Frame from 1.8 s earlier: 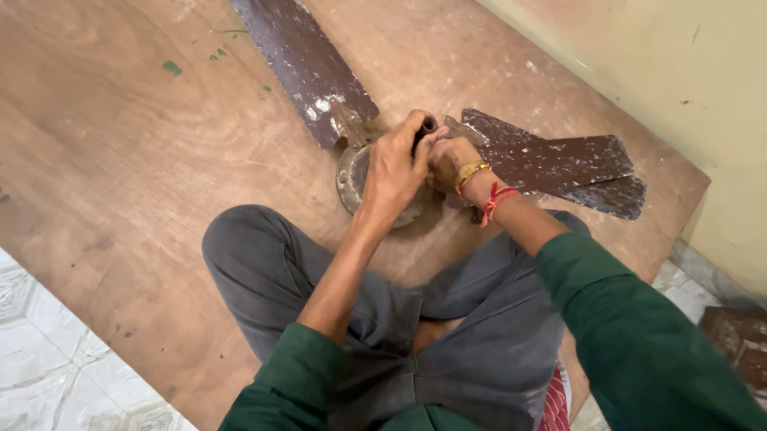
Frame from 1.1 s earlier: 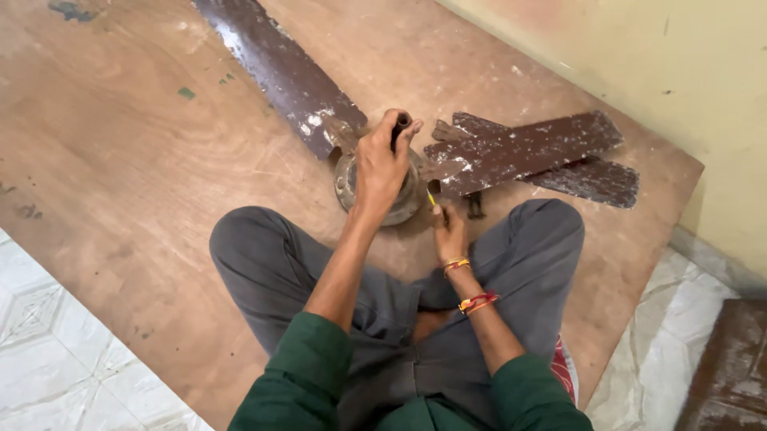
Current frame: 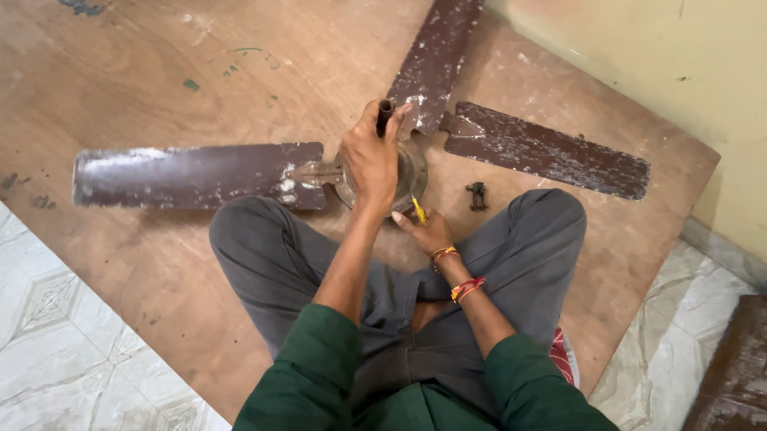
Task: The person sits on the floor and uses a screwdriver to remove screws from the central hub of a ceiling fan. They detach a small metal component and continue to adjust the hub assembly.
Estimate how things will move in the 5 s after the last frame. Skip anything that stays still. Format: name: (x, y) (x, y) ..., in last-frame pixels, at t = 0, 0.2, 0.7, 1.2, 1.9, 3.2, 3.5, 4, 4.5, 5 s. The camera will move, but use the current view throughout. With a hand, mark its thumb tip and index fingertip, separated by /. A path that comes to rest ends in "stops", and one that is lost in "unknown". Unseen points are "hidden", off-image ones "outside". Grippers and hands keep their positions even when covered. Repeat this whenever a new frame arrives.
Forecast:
brown ceiling fan with downrod and two blades: (381, 171) (381, 172) (384, 175) (389, 175) (389, 178) (409, 207) (406, 205) (403, 194) (404, 182) (396, 168)
small yellow screwdriver: (418, 210) (422, 209) (426, 206) (429, 207) (433, 199) (410, 281) (403, 277) (405, 271) (457, 184) (467, 168)
left hand: (403, 108)/(388, 107) (412, 110)/(398, 106) (417, 106)/(386, 119) (406, 96)/(376, 113) (406, 90)/(376, 105) (397, 137)/(389, 123) (428, 134)/(426, 113) (413, 124)/(407, 105) (415, 122)/(409, 104) (405, 116)/(396, 93)
right hand: (396, 216)/(411, 223) (396, 212)/(406, 222) (409, 207)/(416, 222) (415, 203)/(418, 218) (426, 195)/(424, 213) (416, 275)/(421, 273) (412, 274)/(416, 273) (415, 273)/(419, 271) (460, 189)/(470, 182) (477, 165)/(483, 154)

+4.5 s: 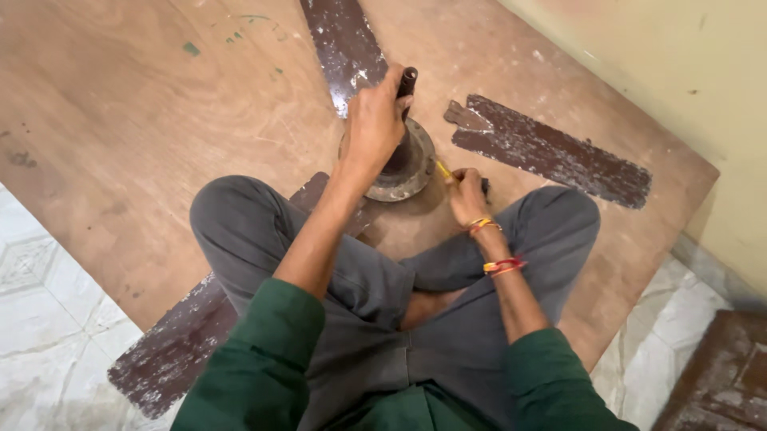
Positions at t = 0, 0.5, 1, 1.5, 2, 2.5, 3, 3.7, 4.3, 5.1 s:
brown ceiling fan with downrod and two blades: (389, 158) (383, 142) (374, 137) stops
small yellow screwdriver: (445, 171) (456, 154) (444, 152) (433, 147) (433, 144) (435, 147) (435, 148) (437, 148) (442, 132) (438, 134)
left hand: (407, 95)/(403, 75) (397, 87)/(389, 61) (399, 83)/(393, 62) (398, 83)/(394, 59) (396, 84)/(389, 59) (399, 85)/(393, 61) (398, 87)/(392, 61) (395, 87)/(388, 64) stops
right hand: (446, 176)/(458, 171) (467, 152)/(473, 141) (453, 149)/(461, 140) (437, 145)/(442, 132) (432, 148)/(432, 126) (434, 141)/(436, 122) (436, 144)/(440, 119) (437, 154)/(443, 132) (447, 129)/(455, 107) (444, 130)/(446, 112)

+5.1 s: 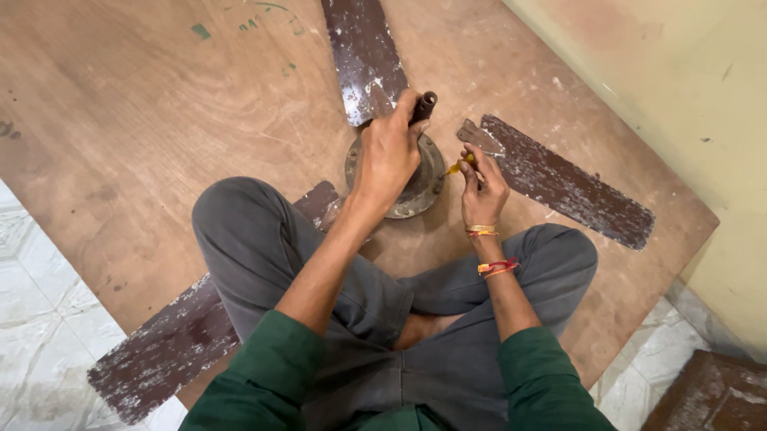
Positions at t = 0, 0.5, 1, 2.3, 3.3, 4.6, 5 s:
small yellow screwdriver: (458, 165) (458, 163) (454, 164) (452, 159) (472, 179) (443, 196) (441, 195)
left hand: (423, 121)/(415, 95) (425, 118)/(417, 99) (429, 122)/(424, 98) (424, 127)/(426, 102) (418, 129)/(423, 100) (422, 128)/(429, 104) (423, 128)/(428, 105)
right hand: (464, 162)/(469, 144) (465, 160)/(468, 142) (456, 158)/(460, 143) (453, 154)/(454, 133) (461, 178)/(464, 170) (434, 196)/(439, 188) (435, 198)/(437, 188)

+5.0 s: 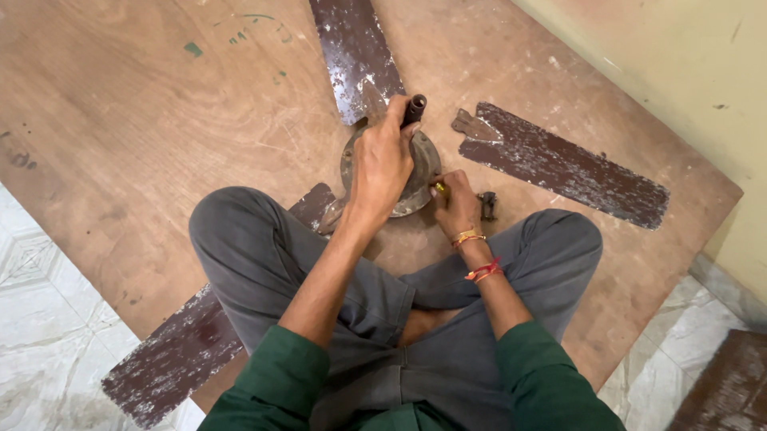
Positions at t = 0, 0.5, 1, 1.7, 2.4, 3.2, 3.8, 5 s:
small yellow screwdriver: (440, 188) (440, 189) (438, 190) (448, 192) (452, 178) stops
right hand: (434, 191)/(436, 181) (436, 192)/(436, 180) (435, 194)/(432, 180) (431, 186)/(444, 181) (437, 175)/(446, 172) (439, 168)/(452, 169) (438, 173)/(446, 170) (437, 172)/(446, 160)

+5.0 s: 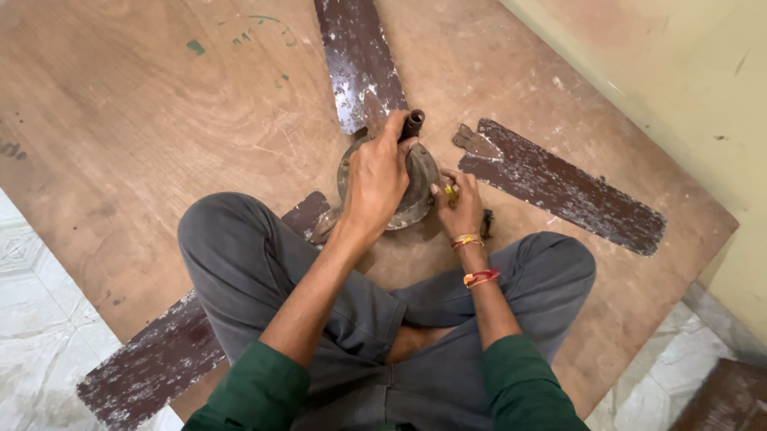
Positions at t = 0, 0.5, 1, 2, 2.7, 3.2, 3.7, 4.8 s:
right hand: (435, 186)/(445, 175) (438, 185)/(441, 173) (437, 186)/(434, 178) (439, 182)/(442, 172) (453, 203)/(457, 198) (426, 194)/(431, 190) (431, 196)/(435, 188) (392, 224)/(398, 239)

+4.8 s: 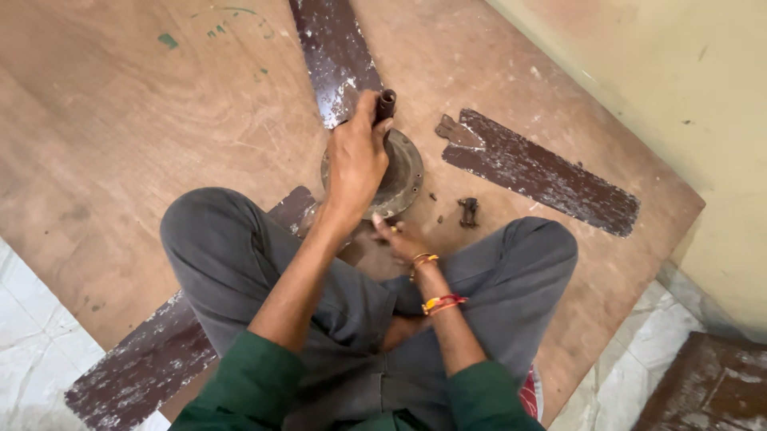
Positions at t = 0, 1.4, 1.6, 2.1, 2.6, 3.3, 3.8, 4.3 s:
brown ceiling fan with downrod and two blades: (373, 171) (379, 159) (379, 149) (372, 152) (364, 155) stops
detached brown fan blade: (539, 171) (545, 171) (551, 156) (536, 162) (513, 177) (508, 179) stops
left hand: (385, 118)/(378, 102) (384, 118)/(379, 97) (393, 119)/(391, 90) (391, 117)/(387, 95) (383, 124)/(388, 92) (383, 124)/(388, 93) (387, 128)/(391, 101) (388, 128)/(392, 100)
right hand: (377, 217)/(384, 232) (443, 149)/(460, 132) (435, 145)/(451, 122) (439, 165)/(449, 141) (426, 177)/(441, 162) (427, 174)/(435, 159) stops

